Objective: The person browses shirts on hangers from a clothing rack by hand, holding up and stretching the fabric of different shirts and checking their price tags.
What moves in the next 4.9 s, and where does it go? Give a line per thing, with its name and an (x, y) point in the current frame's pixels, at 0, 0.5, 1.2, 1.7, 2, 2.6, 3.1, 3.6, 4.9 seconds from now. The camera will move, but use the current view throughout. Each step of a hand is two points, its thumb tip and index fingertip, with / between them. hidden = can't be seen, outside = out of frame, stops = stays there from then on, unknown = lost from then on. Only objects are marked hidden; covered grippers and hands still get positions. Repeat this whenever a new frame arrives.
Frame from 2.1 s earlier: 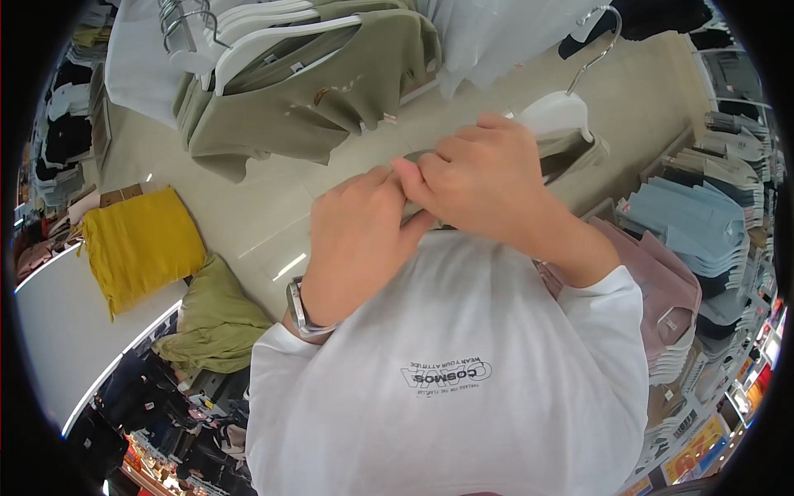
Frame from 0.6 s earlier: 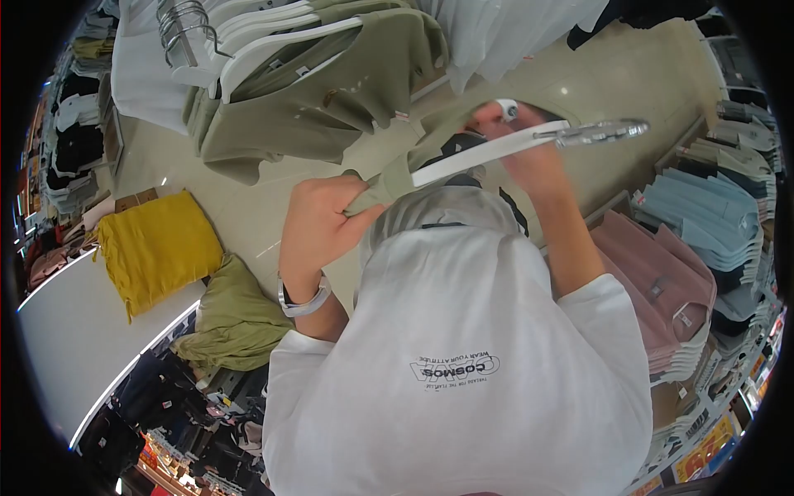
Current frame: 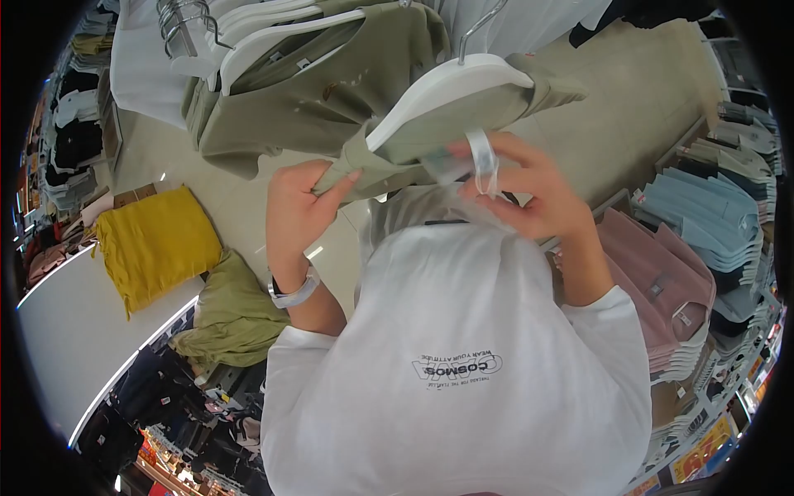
olive green T-shirt on a white hanger: (447, 124) (425, 118) (417, 113) (428, 127) (432, 131) (428, 126) stops
left hand: (355, 175)/(339, 184) (339, 173)/(322, 191) (326, 171)/(309, 188) (335, 182)/(308, 195) (334, 186)/(308, 196) (332, 184)/(307, 191) (331, 180)/(308, 188) (330, 180)/(307, 191) (322, 182)/(297, 189)
right hand: (489, 187)/(470, 184) (497, 218)/(476, 172) (503, 222)/(480, 185) (545, 156)/(492, 168) (552, 158)/(493, 167) (583, 165)/(441, 169) (539, 158)/(442, 202) (522, 175)/(447, 215) (526, 131)/(459, 176)

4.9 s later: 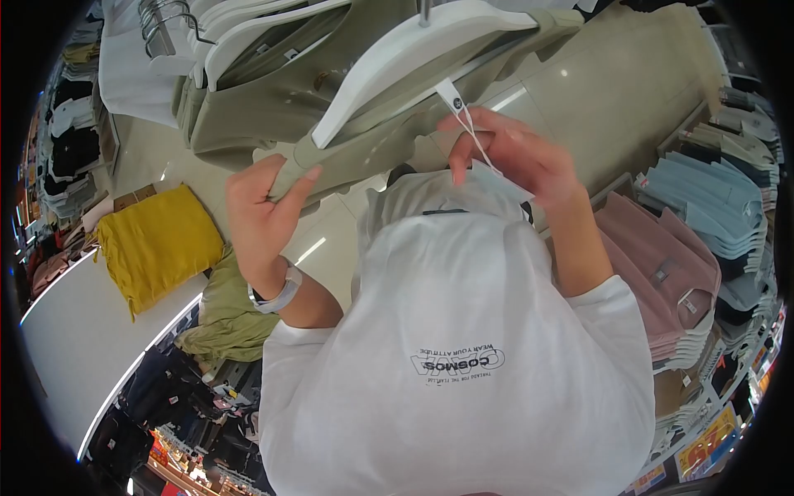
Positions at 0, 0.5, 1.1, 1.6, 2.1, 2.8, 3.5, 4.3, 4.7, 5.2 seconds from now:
olive green T-shirt on a white hanger: (418, 105) (424, 109) (450, 124) (450, 139) (444, 105) (430, 86) (432, 96) (434, 97) (435, 112) (443, 115)
left hand: (312, 173)/(287, 182) (312, 150)/(308, 167) (360, 185)/(332, 198) (345, 155)/(334, 185) (360, 161)/(336, 185) (345, 155)/(329, 174) (349, 162)/(329, 180) (347, 166)/(329, 184) (360, 174)/(343, 184) (351, 178)/(329, 193)
right hand: (524, 111)/(454, 161) (473, 121)/(475, 166) (477, 89)/(467, 130) (483, 157)/(490, 190) (491, 132)/(497, 148) (497, 151)/(485, 134) (533, 193)/(489, 172) (516, 155)/(520, 143) (522, 113)/(524, 91) (544, 101)/(540, 86)

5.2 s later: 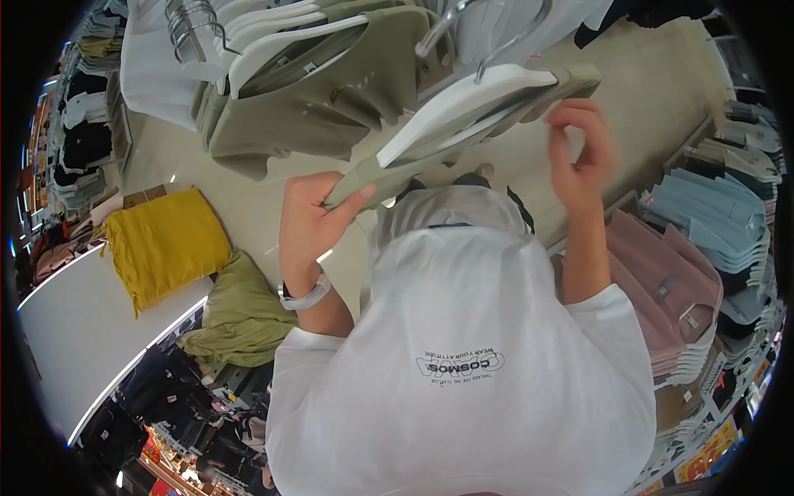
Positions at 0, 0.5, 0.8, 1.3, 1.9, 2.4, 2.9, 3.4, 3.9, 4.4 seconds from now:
olive green T-shirt on a white hanger: (459, 134) (440, 144) (395, 153) (369, 146) (377, 127) (388, 116) (413, 96) (410, 87) (404, 86) (382, 91)
left hand: (371, 189)/(349, 203) (319, 195)/(302, 195) (281, 171)/(260, 184) (285, 183)/(270, 199) (274, 181)/(251, 186) (522, 79)/(513, 56) (513, 86)/(473, 81) (513, 62)/(482, 69) (502, 60)/(473, 68) (494, 72)/(478, 65)
right hand: (551, 123)/(549, 108) (606, 89)/(584, 108) (555, 64)/(550, 100) (497, 44)/(505, 74) (515, 91)/(513, 90) (530, 120)/(534, 124) (545, 84)/(540, 83) (570, 78)/(565, 90) (574, 73)/(574, 81) (500, 81)/(495, 68)

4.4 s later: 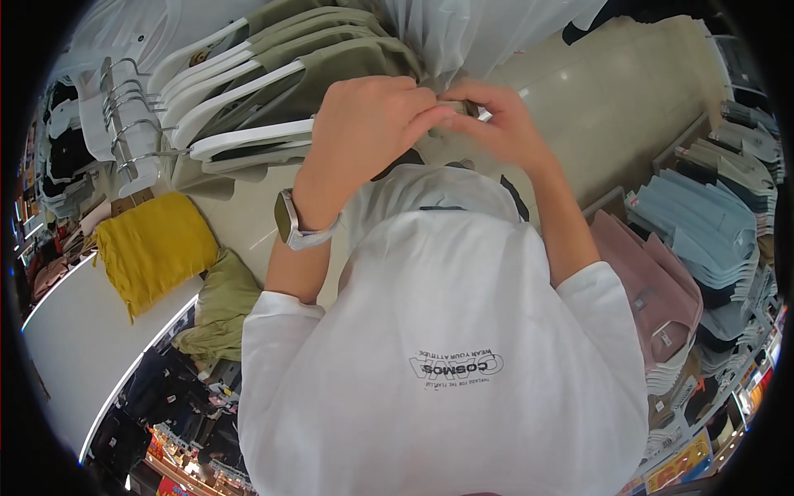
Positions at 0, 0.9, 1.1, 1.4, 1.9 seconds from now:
olive green T-shirt on a white hanger: (316, 149) (303, 135) (298, 135) (299, 133) (290, 133)
left hand: (438, 117)/(420, 109) (352, 87)/(345, 76) (352, 97)/(349, 88) (347, 87)/(344, 77) (333, 122)/(324, 105)
right hand: (448, 121)/(444, 104) (409, 73)/(405, 59) (413, 75)/(410, 69) (412, 76)/(412, 69) (430, 79)/(427, 62)

